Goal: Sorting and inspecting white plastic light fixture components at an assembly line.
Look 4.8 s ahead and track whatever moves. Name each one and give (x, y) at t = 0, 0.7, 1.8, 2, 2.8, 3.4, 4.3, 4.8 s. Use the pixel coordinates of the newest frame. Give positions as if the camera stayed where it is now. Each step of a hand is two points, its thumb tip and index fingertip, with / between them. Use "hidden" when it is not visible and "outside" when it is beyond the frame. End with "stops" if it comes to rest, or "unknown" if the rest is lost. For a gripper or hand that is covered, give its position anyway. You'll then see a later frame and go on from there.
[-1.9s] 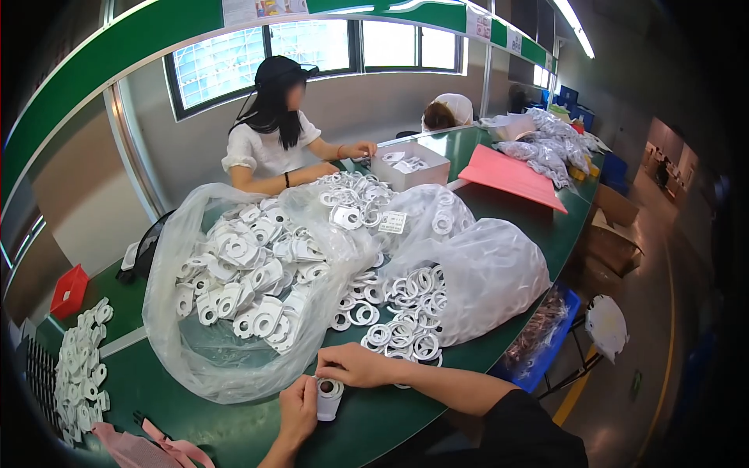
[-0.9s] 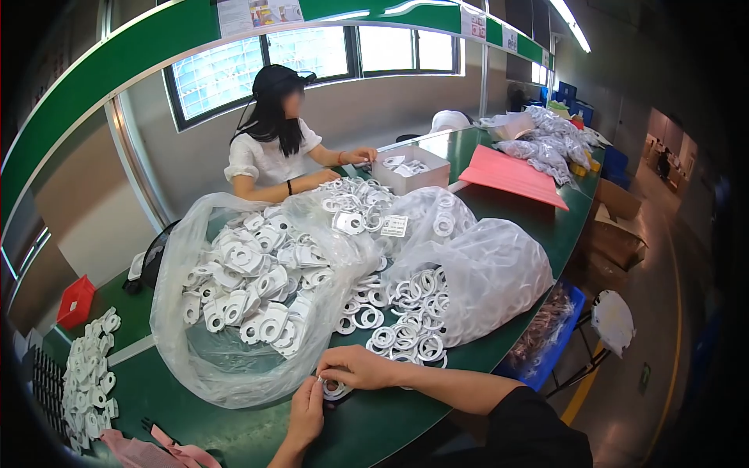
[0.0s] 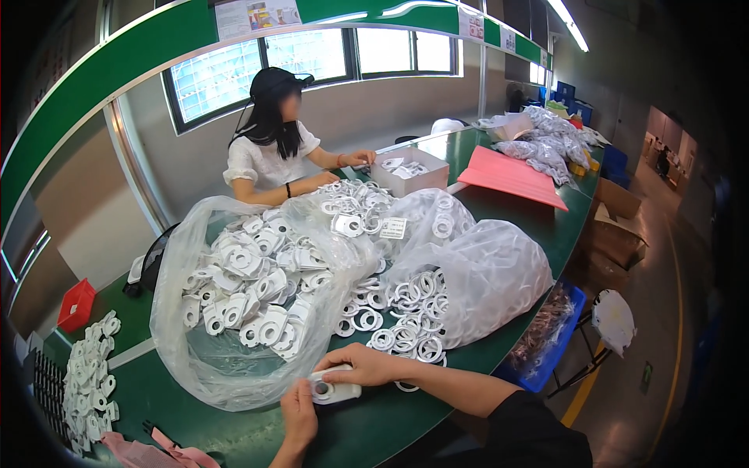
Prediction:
white plastic plate with round hole: (332, 387) (335, 391) (319, 375) (302, 366) (238, 263) stops
white plastic plate with round hole: hidden hidden hidden hidden (271, 327) (297, 369) (330, 384) (330, 381)
white plastic ring: hidden hidden hidden hidden (371, 317) (379, 305) (342, 347) (332, 352)
left hand: (309, 382)/(319, 395) (313, 384)/(315, 395) (322, 385)/(317, 379) (293, 375)/(289, 367) (272, 335)/(259, 332) (283, 353)/(286, 351) (313, 374)/(329, 365) (324, 377)/(328, 363)
right hand: (327, 379)/(322, 375) (328, 382)/(324, 377) (325, 372)/(326, 361) (335, 353)/(331, 347) (370, 331)/(374, 320) (375, 305)/(380, 299) (336, 365)/(329, 352) (333, 374)/(326, 356)

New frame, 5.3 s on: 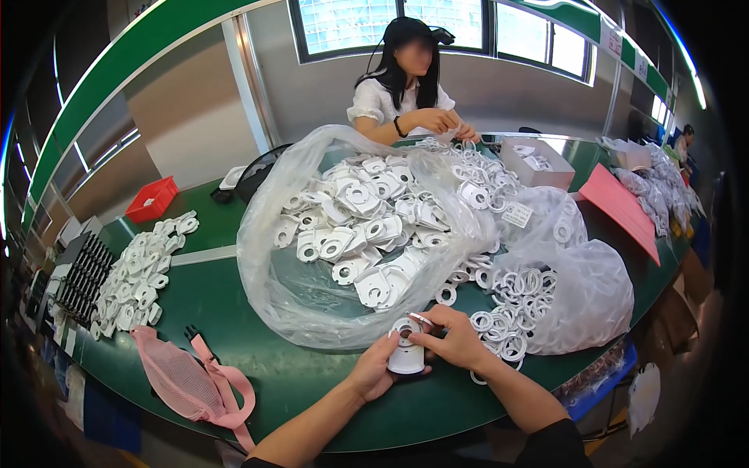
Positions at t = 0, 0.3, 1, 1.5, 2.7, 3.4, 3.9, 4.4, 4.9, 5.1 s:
white plastic plate with round hole: (406, 347) (405, 347) (398, 341) (395, 329) (383, 330) (385, 330) (384, 331) (421, 351) (416, 354) (415, 355)
white plastic ring: (421, 321) (419, 325) (419, 326) (428, 337) (405, 425) (422, 341) stops
left hand: (395, 331)/(416, 328) (392, 328)/(418, 328) (391, 322)/(410, 323) (418, 336)/(411, 313) (396, 332)/(390, 315) (401, 334)/(395, 320) (410, 342)/(392, 323) (423, 366)/(429, 329) (420, 356)/(425, 332) (419, 358)/(422, 332)
right hand: (416, 339)/(414, 319) (416, 341)/(417, 325) (431, 326)/(422, 322) (436, 330)/(422, 317) (407, 422)/(394, 414) (430, 333)/(423, 326) (426, 328)/(422, 320) stops

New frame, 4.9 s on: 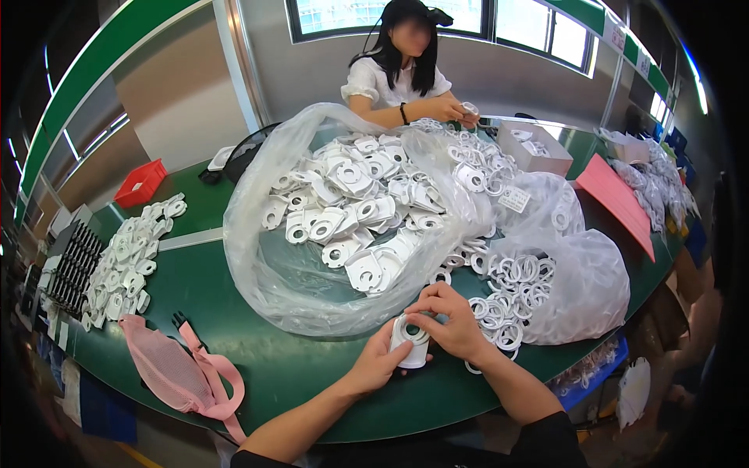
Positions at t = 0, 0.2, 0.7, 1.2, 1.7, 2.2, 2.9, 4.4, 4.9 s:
white plastic plate with round hole: (410, 342) (410, 342) (406, 356) (413, 324) (416, 341) (396, 326) (409, 327) (368, 171) (368, 171)
white plastic ring: (412, 329) (414, 330) (407, 343) (399, 324) (403, 341) (382, 316) (402, 318) hidden hidden
left hand: (414, 344)/(419, 319) (413, 346)/(417, 319) (394, 331)/(392, 340) (382, 322)/(400, 322) (390, 330)/(384, 342) (382, 323)/(381, 314) (403, 337)/(402, 324) (373, 284)/(358, 248) (355, 281)/(350, 235)
right hand: (416, 320)/(413, 309) (417, 317)/(413, 309) (406, 329)/(409, 324) (413, 311)/(408, 308) (408, 327)/(408, 323) (397, 322)/(398, 319) (404, 328)/(413, 312) (465, 285)/(469, 274) (488, 272)/(485, 259)

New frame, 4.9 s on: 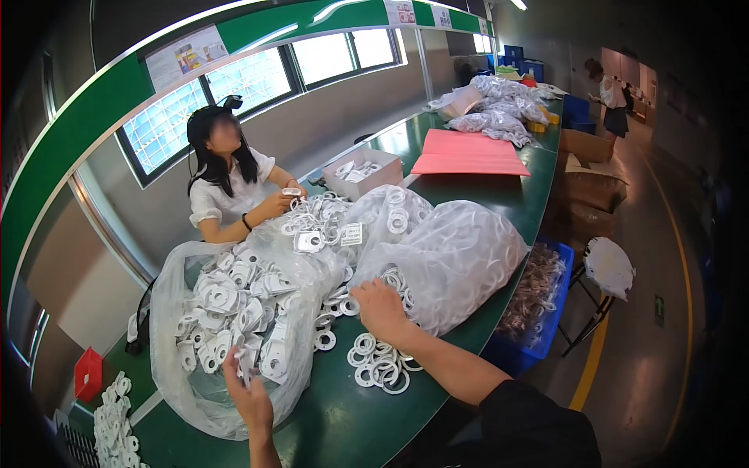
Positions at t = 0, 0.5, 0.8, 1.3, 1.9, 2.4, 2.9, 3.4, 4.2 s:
white plastic plate with round hole: (245, 364) (326, 398) (313, 416) stops
white plastic ring: hidden hidden hidden hidden hidden hidden hidden (360, 287) (297, 401)
left hand: (259, 380)/(233, 349) (317, 403)/(316, 405) (300, 402)/(305, 410) (293, 402)/(309, 391) (285, 399)/(317, 397) (283, 400)/(313, 397) (283, 399)/(313, 397) (284, 399)/(314, 396) (290, 402)/(306, 391)
right hand: (367, 306)/(357, 298) (355, 319)/(359, 307) (342, 342)/(349, 321) (340, 342)/(339, 323) (336, 343)/(326, 315) (333, 350)/(334, 333) (333, 331)/(337, 324) (359, 278)/(372, 247) (304, 397)/(297, 392)

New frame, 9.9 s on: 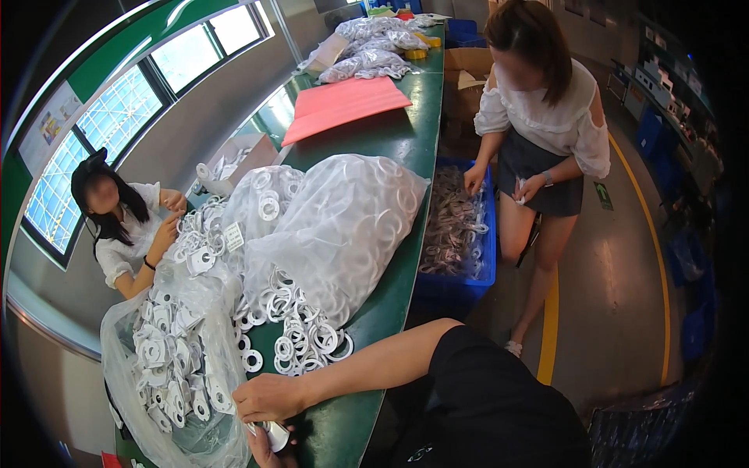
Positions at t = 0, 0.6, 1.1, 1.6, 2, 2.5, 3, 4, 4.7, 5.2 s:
white plastic plate with round hole: (274, 434) (274, 435) (276, 435) (276, 435) (277, 434) (278, 433) (279, 432) (272, 427) (275, 422) (277, 419)
left hand: (258, 429)/(258, 414) (258, 428)/(260, 413) (259, 428)/(259, 414) (261, 428)/(259, 412) (262, 428)/(260, 415) (265, 427)/(261, 413) (265, 426)/(261, 411) (255, 427)/(264, 412) (268, 421)/(266, 409) (270, 418)/(268, 407)
right hand: (251, 421)/(253, 416) (251, 421)/(253, 416) (252, 421)/(254, 416) (253, 421)/(254, 416) (252, 421)/(254, 416) (253, 420)/(253, 416) (254, 418)/(253, 413) (237, 395)/(218, 378) (394, 103)/(405, 80) (391, 116)/(400, 86)

